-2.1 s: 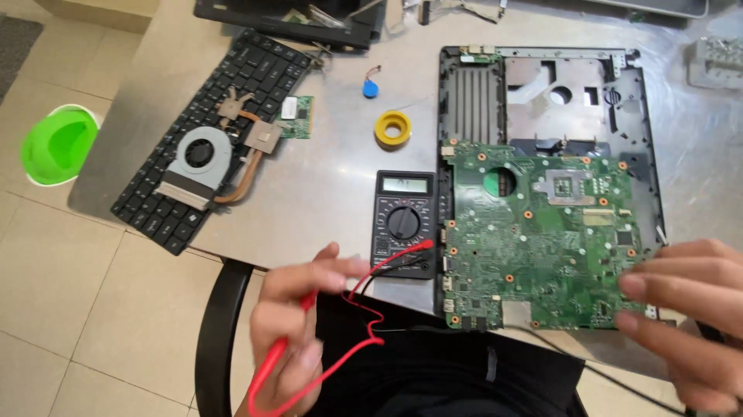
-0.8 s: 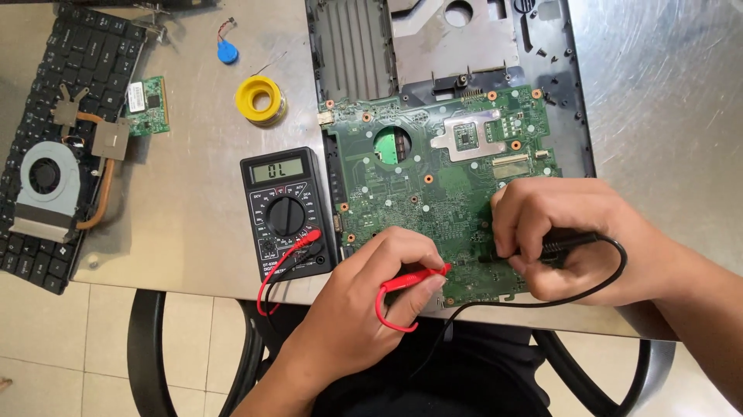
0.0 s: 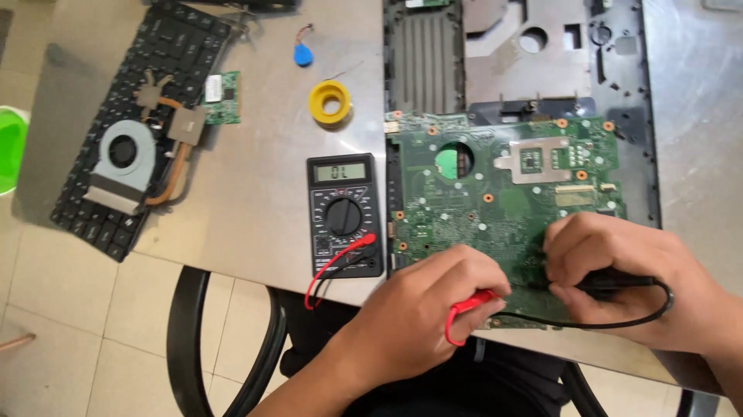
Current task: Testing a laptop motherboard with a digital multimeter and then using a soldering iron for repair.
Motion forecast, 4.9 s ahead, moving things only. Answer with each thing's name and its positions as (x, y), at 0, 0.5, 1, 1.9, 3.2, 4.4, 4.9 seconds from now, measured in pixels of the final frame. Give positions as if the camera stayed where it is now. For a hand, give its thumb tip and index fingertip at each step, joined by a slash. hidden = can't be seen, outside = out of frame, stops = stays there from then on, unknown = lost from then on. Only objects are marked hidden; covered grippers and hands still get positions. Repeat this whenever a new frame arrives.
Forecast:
red multimeter probe: (474, 302) (476, 301) (472, 304) (467, 312) stops
black multimeter probe: (601, 281) (607, 266) (623, 266) (615, 277) (597, 282) stops
left hand: (500, 298)/(501, 291) (495, 303)/(495, 290) (482, 296)/(484, 296) (479, 297)/(472, 304) (471, 315)/(475, 320) stops
right hand: (553, 289)/(562, 289) (559, 272)/(564, 267) (574, 269)/(574, 269) (571, 285)/(570, 280) (556, 297)/(568, 293) stops

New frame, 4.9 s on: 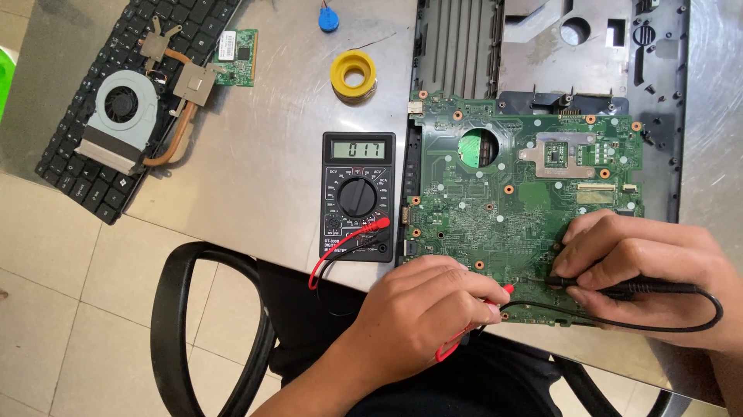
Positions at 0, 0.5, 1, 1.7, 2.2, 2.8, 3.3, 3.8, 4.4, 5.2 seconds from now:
red multimeter probe: (485, 307) (485, 306) (485, 306) (474, 315) stops

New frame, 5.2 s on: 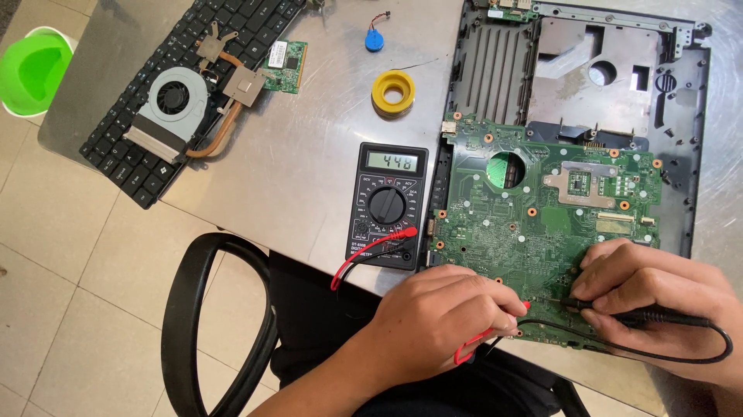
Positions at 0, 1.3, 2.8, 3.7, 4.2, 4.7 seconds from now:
red multimeter probe: (493, 327) (567, 307) (587, 290) (541, 328) (548, 314) (570, 285)
black multimeter probe: (634, 312) outside (731, 307) (675, 291) (658, 286) (698, 271)
left hand: (505, 316)/(510, 327) (588, 301)/(589, 311) (600, 282)/(605, 286) (572, 284)/(593, 283) (573, 282)/(591, 281) (588, 285)/(596, 283)
right hand: (586, 316)/(606, 316) (699, 272)/(727, 274) (672, 299)/(691, 302) unknown

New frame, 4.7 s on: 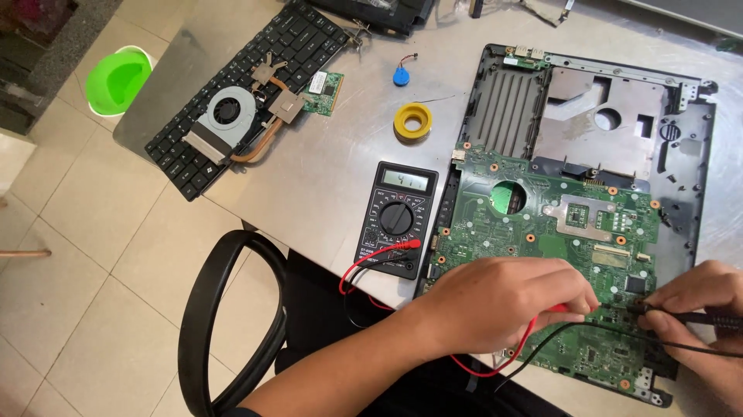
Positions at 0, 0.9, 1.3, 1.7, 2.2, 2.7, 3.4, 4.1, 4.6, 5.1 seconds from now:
black multimeter probe: (697, 316) (689, 317) (696, 304) (705, 306) (713, 311) (708, 305) (709, 299) (712, 302) (717, 308) (709, 309)
left hand: (574, 310)/(582, 308) (591, 330)/(585, 319) (592, 330)/(584, 322) (587, 330)/(577, 323) (585, 325)/(574, 319) (584, 320)/(575, 316) (589, 326)/(583, 321) (589, 322)/(579, 317) (588, 319)/(586, 316) (588, 317)/(585, 312)
right hand: (648, 316)/(668, 304) (645, 312)/(659, 315) (643, 301)/(657, 301) (647, 305)/(662, 302) (651, 307)/(663, 307) (648, 307)/(658, 307) (644, 304)/(654, 304) (650, 300)/(660, 303) stops

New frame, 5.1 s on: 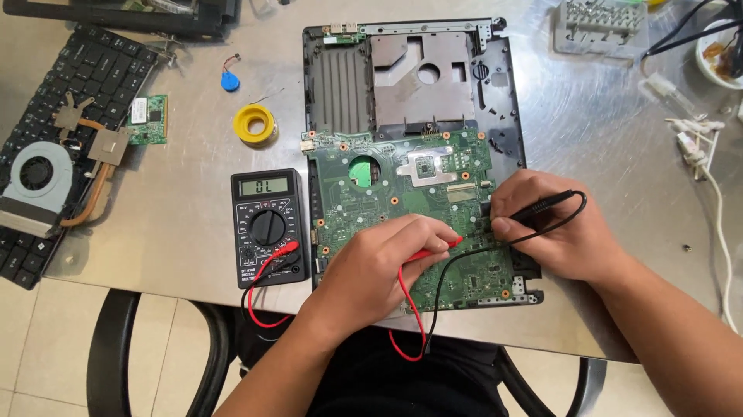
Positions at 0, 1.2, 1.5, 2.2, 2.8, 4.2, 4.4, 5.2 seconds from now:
black multimeter probe: (531, 211) (535, 197) (529, 208) (514, 211) (526, 202) (552, 205) (548, 205) (541, 198)
right hand: (494, 223)/(505, 221) (494, 205)/(493, 210) (485, 214)/(490, 214) (485, 218)/(487, 216) (491, 213)/(495, 217) (499, 220)/(512, 230) (498, 217)/(512, 228) (504, 214)/(505, 218)

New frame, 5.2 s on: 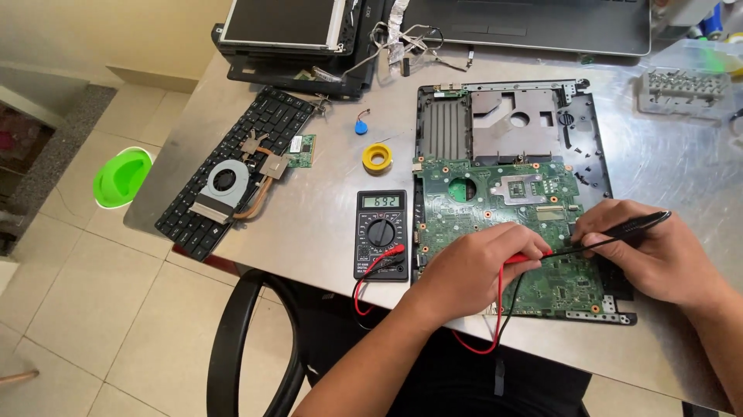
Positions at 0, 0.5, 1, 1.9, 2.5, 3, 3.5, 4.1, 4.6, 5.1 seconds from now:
black digital multimeter: (381, 235) (381, 235) (381, 235) (381, 235) (381, 235) (362, 238) (556, 239) outside outside outside
red multimeter probe: (521, 257) (520, 257) (606, 294) (688, 331) outside outside outside outside outside outside
black multimeter probe: (627, 227) (627, 224) (685, 316) outside outside outside outside outside outside outside
left hand: (536, 263)/(532, 261) (538, 263)/(534, 260) (610, 305)/(605, 306) (655, 381)/(632, 393) (564, 364)/(563, 311) (390, 269)/(358, 201) (582, 287)/(571, 183) outside outside outside
right hand: (590, 240)/(590, 244) (591, 234)/(590, 238) (646, 294)/(647, 262) (725, 362)/(734, 314) outside outside unknown

